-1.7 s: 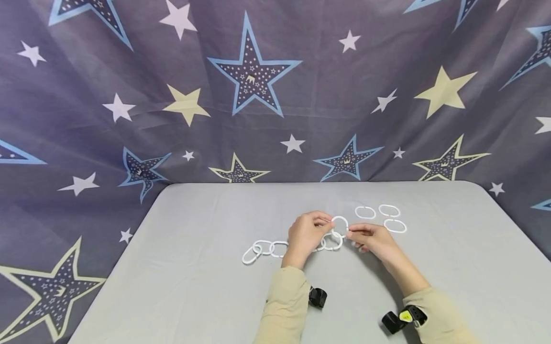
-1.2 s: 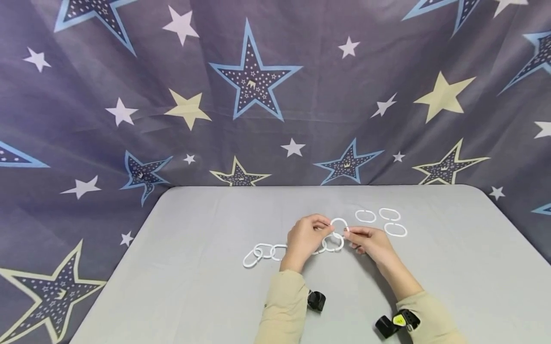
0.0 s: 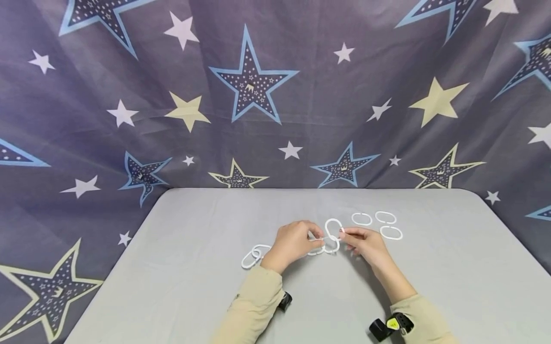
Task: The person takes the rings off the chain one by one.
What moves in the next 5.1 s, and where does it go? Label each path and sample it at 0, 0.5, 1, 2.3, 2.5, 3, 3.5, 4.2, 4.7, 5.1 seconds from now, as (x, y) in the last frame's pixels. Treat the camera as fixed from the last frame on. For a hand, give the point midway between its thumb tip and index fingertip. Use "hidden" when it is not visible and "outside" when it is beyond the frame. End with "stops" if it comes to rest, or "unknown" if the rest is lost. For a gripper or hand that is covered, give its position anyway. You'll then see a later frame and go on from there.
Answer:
white plastic ring: (334, 229) (335, 229) (337, 228) (337, 230) (337, 230) (340, 231) (341, 228) (329, 229) (326, 235) (325, 238)
white plastic ring: (330, 245) (331, 245) (332, 244) (324, 238) (322, 236) stops
left hand: (318, 239) (321, 246) (324, 250) (315, 242) (313, 241) (311, 235) (312, 233) (311, 227) (313, 230) (314, 231)
right hand: (335, 232) (335, 232) (337, 230) (340, 229) (340, 229) (342, 227) (341, 222) (328, 220) (324, 226) (324, 231)

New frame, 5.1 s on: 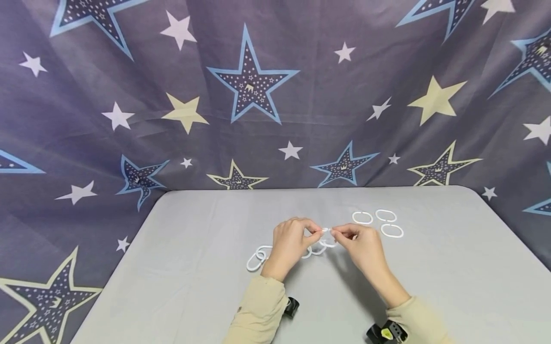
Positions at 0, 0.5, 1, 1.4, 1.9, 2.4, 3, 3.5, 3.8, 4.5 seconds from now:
white plastic ring chain: (263, 252) (307, 252) stops
white plastic ring: (328, 238) (329, 243) (341, 239) (360, 233) (366, 230) stops
right hand: (326, 231) (326, 234) (340, 229) (359, 227) (364, 224) (364, 226) (364, 224) (358, 221) (352, 223) (325, 230)

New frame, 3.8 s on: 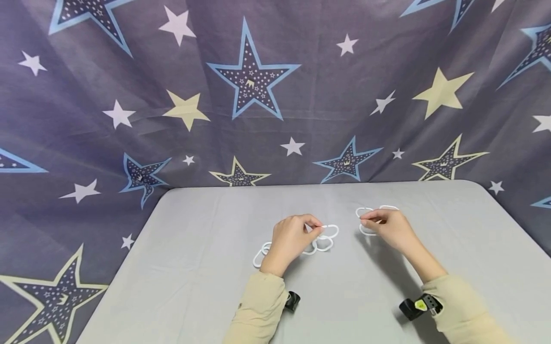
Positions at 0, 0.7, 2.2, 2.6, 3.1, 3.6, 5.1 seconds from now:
left hand: (317, 228) (315, 226) (312, 226) (309, 234) (309, 239) (308, 237) (311, 229)
right hand: (355, 220) (328, 227) (327, 225) (327, 225) (327, 224) (327, 224) (320, 224)

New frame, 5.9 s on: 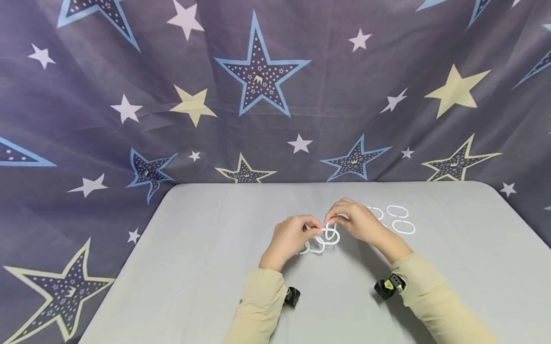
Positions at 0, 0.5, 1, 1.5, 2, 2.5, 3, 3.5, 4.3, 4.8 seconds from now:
white plastic ring: (331, 231) (328, 229) (337, 217) (345, 211) stops
left hand: (317, 229) (317, 231) (317, 230) (317, 229) (316, 228) (317, 228) (317, 228) (316, 227) (315, 229) (306, 232)
right hand: (322, 222) (321, 222) (330, 211) (343, 203) (345, 205) (346, 207) (343, 206) (329, 222) (328, 227) (328, 227)

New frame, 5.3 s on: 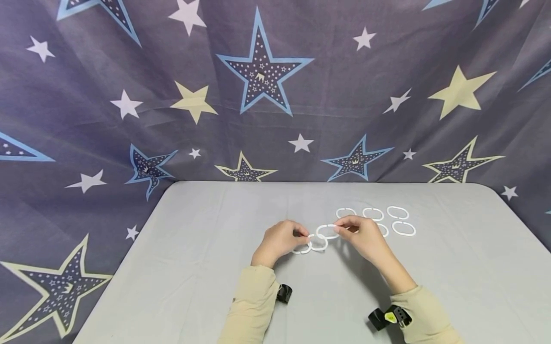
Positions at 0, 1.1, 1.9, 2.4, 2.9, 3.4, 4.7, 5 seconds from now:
white plastic ring: (327, 231) (321, 230) (319, 230) (317, 229) (318, 221) (336, 210) (348, 229) (353, 230)
right hand: (328, 227) (319, 222) (312, 222) (310, 222) (313, 213) (333, 203) (348, 226) (346, 221)

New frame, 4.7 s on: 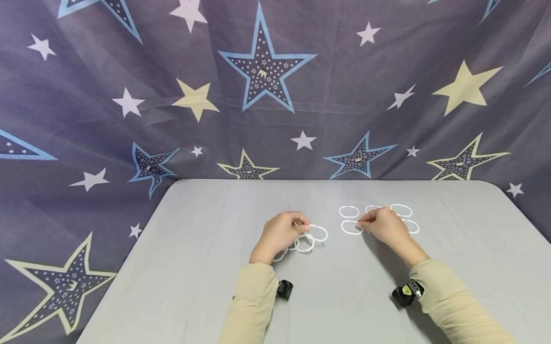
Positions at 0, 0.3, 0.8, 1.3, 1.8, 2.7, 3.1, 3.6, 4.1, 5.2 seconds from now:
white plastic ring chain: (300, 244) (300, 244) (299, 243) (295, 243) (294, 242) (290, 249) (289, 249) (293, 245) (290, 242) (286, 233)
white plastic ring: (317, 233) (317, 233) (317, 231) (314, 229) (313, 228) (312, 228) (312, 228) (313, 228) (313, 227) (304, 227)
left hand: (304, 226) (305, 226) (304, 224) (301, 223) (300, 223) (297, 240) (299, 247) (295, 251) (294, 245) (291, 230)
right hand: (351, 224) (349, 219) (328, 222) (315, 225) (313, 224) (312, 224) (312, 224) (314, 224) (314, 223) (305, 226)

